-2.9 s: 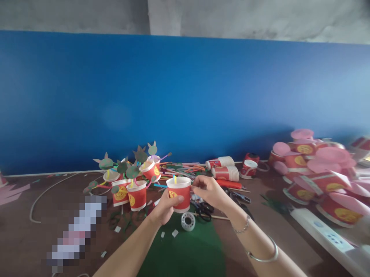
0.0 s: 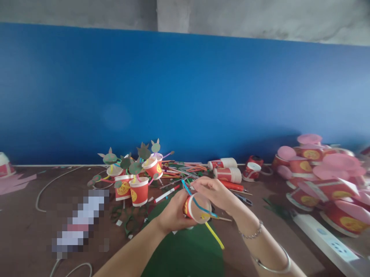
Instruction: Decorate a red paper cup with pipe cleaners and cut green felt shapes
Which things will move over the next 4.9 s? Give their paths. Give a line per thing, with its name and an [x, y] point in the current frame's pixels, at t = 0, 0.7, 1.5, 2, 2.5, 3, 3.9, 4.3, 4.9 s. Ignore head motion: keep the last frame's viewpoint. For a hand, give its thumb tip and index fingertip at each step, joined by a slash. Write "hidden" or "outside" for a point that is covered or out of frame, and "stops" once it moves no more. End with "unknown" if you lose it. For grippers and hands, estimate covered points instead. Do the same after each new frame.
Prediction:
red paper cup with blue and yellow stems: [197, 208] [199, 211] [184, 194] [182, 191] [180, 188] [179, 187] [186, 193] stops
left hand: [200, 222]/[198, 193] [204, 229]/[203, 196] unknown
right hand: [194, 186]/[191, 189] [192, 177]/[194, 182] [193, 192]/[194, 198] [194, 192]/[191, 186] [193, 194]/[192, 195] [197, 193]/[191, 189] [195, 194]/[192, 195] [194, 193]/[195, 196] [195, 189]/[191, 189]

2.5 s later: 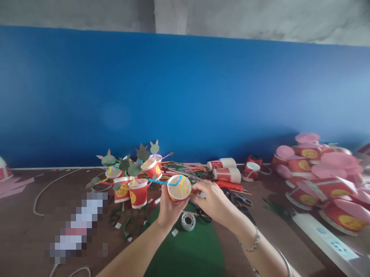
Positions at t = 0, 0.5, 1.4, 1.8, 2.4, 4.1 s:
red paper cup with blue and yellow stems: [179, 189] [179, 188] [186, 194] [186, 193] [187, 195] [181, 191]
left hand: [186, 196]/[174, 189] [185, 195]/[175, 184] [187, 199]/[180, 185] [187, 200]/[181, 187] [189, 204]/[183, 188] [176, 185]/[187, 187]
right hand: [193, 195]/[192, 196] [196, 194]/[191, 190] [194, 195]/[192, 196] [194, 193]/[194, 197] [194, 190]/[190, 190] [195, 176]/[192, 181]

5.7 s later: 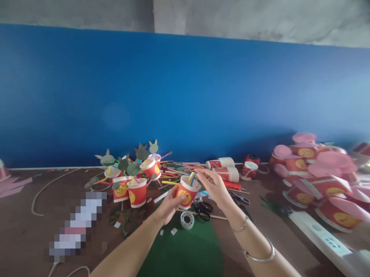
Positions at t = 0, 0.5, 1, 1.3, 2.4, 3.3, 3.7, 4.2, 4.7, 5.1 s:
red paper cup with blue and yellow stems: [187, 192] [184, 188] [188, 192] [187, 192] [184, 191] [178, 189] [181, 191] [186, 197] [191, 198] [192, 208]
left hand: [186, 196]/[188, 187] [184, 200]/[185, 180] [189, 207]/[189, 185] [189, 207]/[189, 186] [194, 203]/[188, 182] [180, 186]/[183, 183] [184, 192]/[184, 185] [189, 201]/[190, 186] [169, 178]/[175, 173] [187, 188]/[190, 185]
right hand: [198, 175]/[193, 172] [199, 182]/[193, 179] [191, 189]/[188, 191] [192, 188]/[190, 191] [191, 190]/[190, 191] [197, 188]/[194, 179] [198, 177]/[197, 179] [191, 182]/[190, 188] [195, 179]/[194, 186] [192, 187]/[197, 199]

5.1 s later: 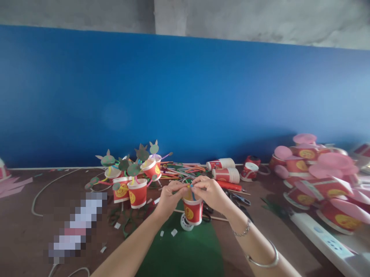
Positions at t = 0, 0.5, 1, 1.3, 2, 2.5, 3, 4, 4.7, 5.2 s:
red paper cup with blue and yellow stems: [193, 209] [187, 209] [173, 195] [169, 195] [157, 197] stops
small tape roll with white core: [186, 223] [186, 223] [186, 223] [186, 223] [186, 223] [195, 199] [195, 211] [195, 242] [192, 221] [193, 218]
round green felt sheet: [186, 249] [186, 249] [186, 249] [186, 249] [186, 249] [186, 249] [186, 249] [186, 249] [186, 249] [177, 263]
left hand: [188, 189]/[190, 186] [185, 186]/[186, 191] [171, 170]/[172, 168] [163, 184]/[159, 168] [173, 212]/[182, 207] [183, 238]/[188, 236] [180, 233]/[184, 230] [162, 213]/[167, 217] outside/[201, 257] outside/[190, 243]
right hand: [193, 188]/[197, 200] [190, 188]/[195, 202] [176, 175]/[178, 182] [171, 176]/[170, 181] [182, 195]/[182, 195] [197, 198]/[192, 195] [185, 208]/[187, 207] [189, 243]/[192, 240] [190, 211]/[185, 214] [192, 209]/[187, 213]

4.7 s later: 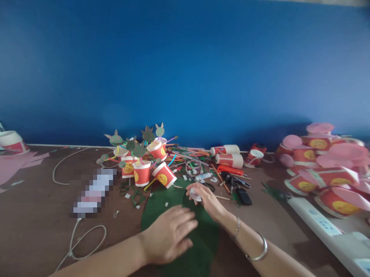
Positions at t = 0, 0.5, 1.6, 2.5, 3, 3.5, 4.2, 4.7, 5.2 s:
small tape roll with white core: [195, 195] [196, 194] hidden hidden [177, 215] [176, 210] stops
round green felt sheet: [188, 231] [181, 226] [188, 222] [190, 211] [190, 208] [193, 208] [191, 210] stops
left hand: [190, 245]/[201, 225] [179, 239]/[192, 214] [193, 224]/[198, 204] [182, 197]/[192, 187] [174, 189]/[178, 184] [175, 218]/[180, 194] [186, 217]/[180, 190] [179, 201]/[177, 182] [182, 220]/[178, 185]
right hand: [193, 188]/[188, 191] [195, 187]/[190, 191] [198, 185]/[196, 192] [198, 184]/[197, 179] [177, 217]/[175, 197] [206, 173]/[203, 173] [189, 166]/[186, 167] [180, 168]/[175, 164] [189, 164]/[188, 166]

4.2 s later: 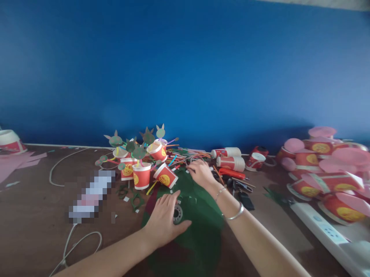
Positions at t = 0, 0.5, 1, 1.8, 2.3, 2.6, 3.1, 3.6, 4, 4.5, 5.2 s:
small tape roll with white core: [176, 213] [175, 212] [175, 213] [174, 213] [173, 210] [170, 210] [170, 211] [176, 208] [167, 219] stops
white marker with red ends: hidden hidden [185, 161] [183, 156] [201, 174] [183, 208] [181, 205] [183, 202] [176, 213] [197, 198] [192, 194]
left hand: [187, 222]/[181, 193] [180, 205]/[177, 185] [183, 225]/[179, 188] [182, 226]/[179, 189] [175, 222]/[176, 192] [185, 246]/[184, 236] [183, 249]/[179, 262] [184, 265]/[193, 269] [188, 267]/outside [171, 244]/[167, 204] [166, 231]/[169, 212]
right hand: [189, 169]/[187, 169] [180, 170]/[175, 166] [190, 166]/[189, 168] [185, 160]/[183, 161] [193, 168]/[190, 168] [183, 219]/[170, 206] [178, 221]/[171, 203] [182, 219]/[175, 200] [173, 231]/[168, 205] [186, 190]/[183, 195] [186, 188]/[183, 194]

